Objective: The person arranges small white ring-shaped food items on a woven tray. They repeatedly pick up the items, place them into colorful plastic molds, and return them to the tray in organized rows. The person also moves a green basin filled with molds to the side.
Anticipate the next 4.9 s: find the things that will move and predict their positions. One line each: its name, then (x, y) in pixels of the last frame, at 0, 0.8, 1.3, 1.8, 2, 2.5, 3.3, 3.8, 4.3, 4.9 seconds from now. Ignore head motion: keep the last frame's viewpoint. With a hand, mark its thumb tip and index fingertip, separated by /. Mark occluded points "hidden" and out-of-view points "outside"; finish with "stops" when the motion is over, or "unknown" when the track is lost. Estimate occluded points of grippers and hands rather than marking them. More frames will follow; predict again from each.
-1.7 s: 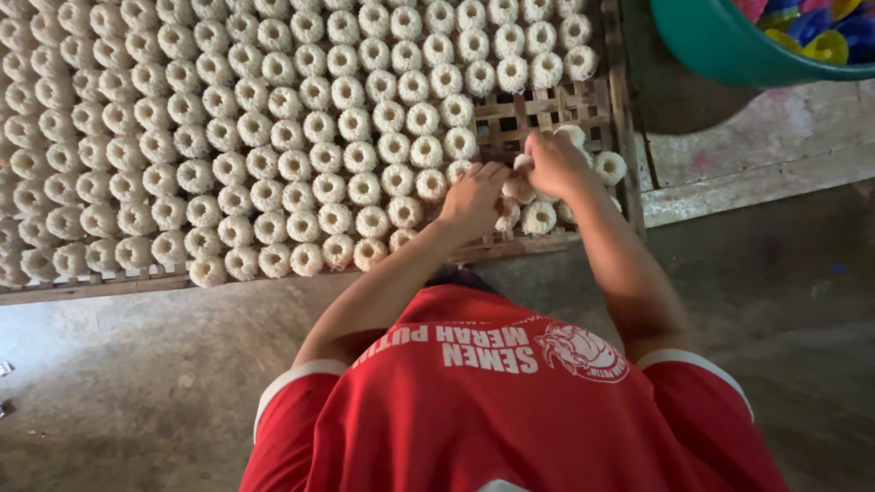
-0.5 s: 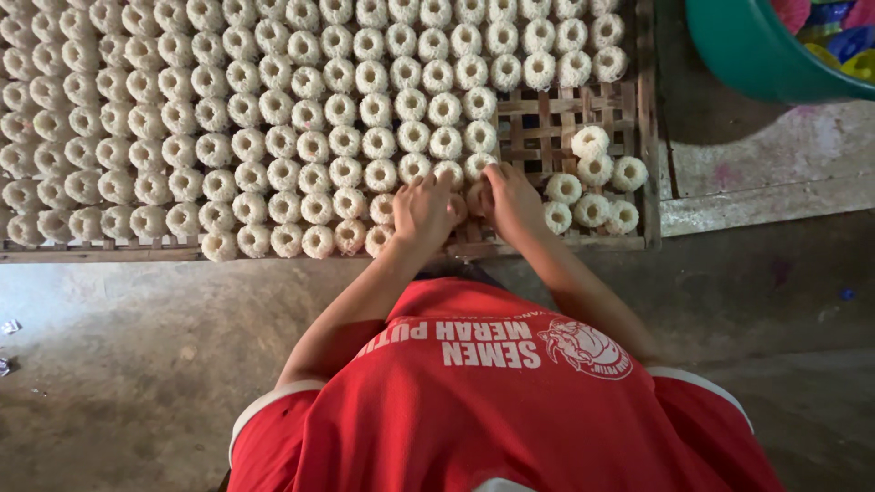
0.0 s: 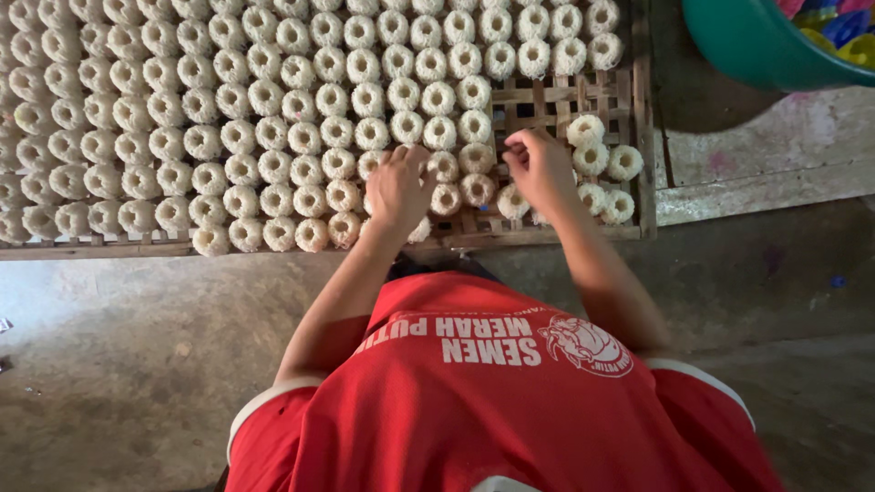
white ring-shaped cracker: (585, 130) (585, 130) (585, 130) (585, 130) (585, 130) (585, 130) (585, 130) (531, 123) (499, 103) (474, 102)
white ring-shaped cracker: (591, 157) (591, 157) (591, 157) (591, 157) (591, 157) (591, 157) (591, 157) (572, 150) (530, 98) (508, 98)
white ring-shaped cracker: (543, 213) (543, 213) (543, 213) (543, 213) (543, 213) (542, 217) (460, 242) stops
white ring-shaped cracker: (513, 202) (513, 202) (511, 202) (456, 235) (451, 238) (444, 244) stops
left hand: (437, 174)/(425, 162) (444, 180)/(437, 164) (439, 192)/(432, 173) (435, 224)/(427, 206) (443, 243)/(444, 223) (444, 225)/(447, 207) (532, 141)/(564, 108) (528, 118)/(534, 99) (487, 99)/(485, 84) (494, 153)/(499, 139)
right hand: (503, 157)/(506, 146) (487, 167)/(492, 159) (507, 193)/(507, 170) (457, 233)/(464, 218) (465, 227)/(466, 213) (543, 227)/(539, 208) (585, 147)/(597, 138) (568, 139)/(584, 122) (533, 97)/(547, 89) (590, 136)/(597, 111)

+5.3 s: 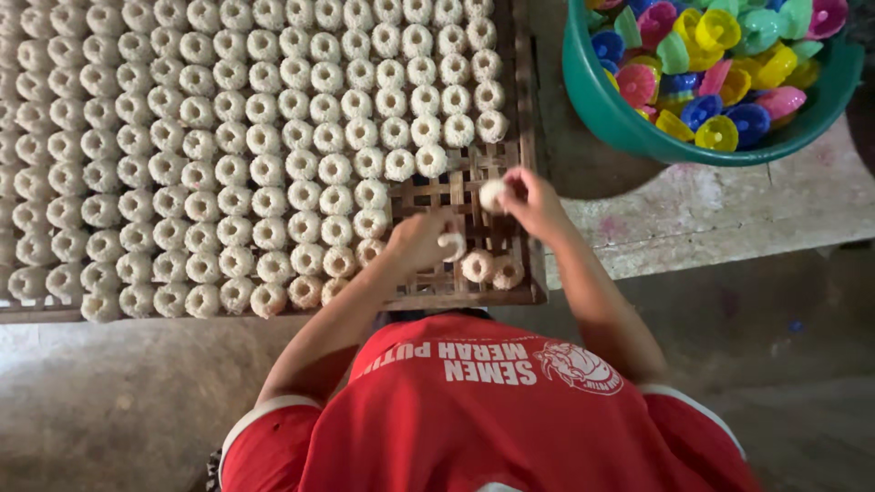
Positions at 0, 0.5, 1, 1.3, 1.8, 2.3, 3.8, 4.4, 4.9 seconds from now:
white ring-shaped cracker: (494, 195) (492, 155) (498, 160) stops
white ring-shaped cracker: (451, 246) (463, 160) stops
white ring-shaped cracker: (477, 265) (477, 265) (477, 265) (478, 294) (404, 211) (409, 206) (402, 195) stops
white ring-shaped cracker: (506, 272) (506, 272) (506, 272) (507, 300) (435, 207) (439, 200) (440, 185) stops
left hand: (455, 246)/(452, 225) (462, 158)/(450, 143) (463, 227)/(463, 214) (466, 292)/(466, 269) (408, 204)/(394, 193) (408, 210)/(408, 201) (474, 259)/(476, 236) (640, 266)/(642, 240) (663, 264)/(661, 238)
right hand: (503, 198)/(508, 185) (497, 149)/(504, 139) (513, 196)/(518, 176) (509, 299)/(511, 277) (442, 194)/(453, 183) (447, 197)/(451, 181) (805, 251)/(814, 246) outside outside

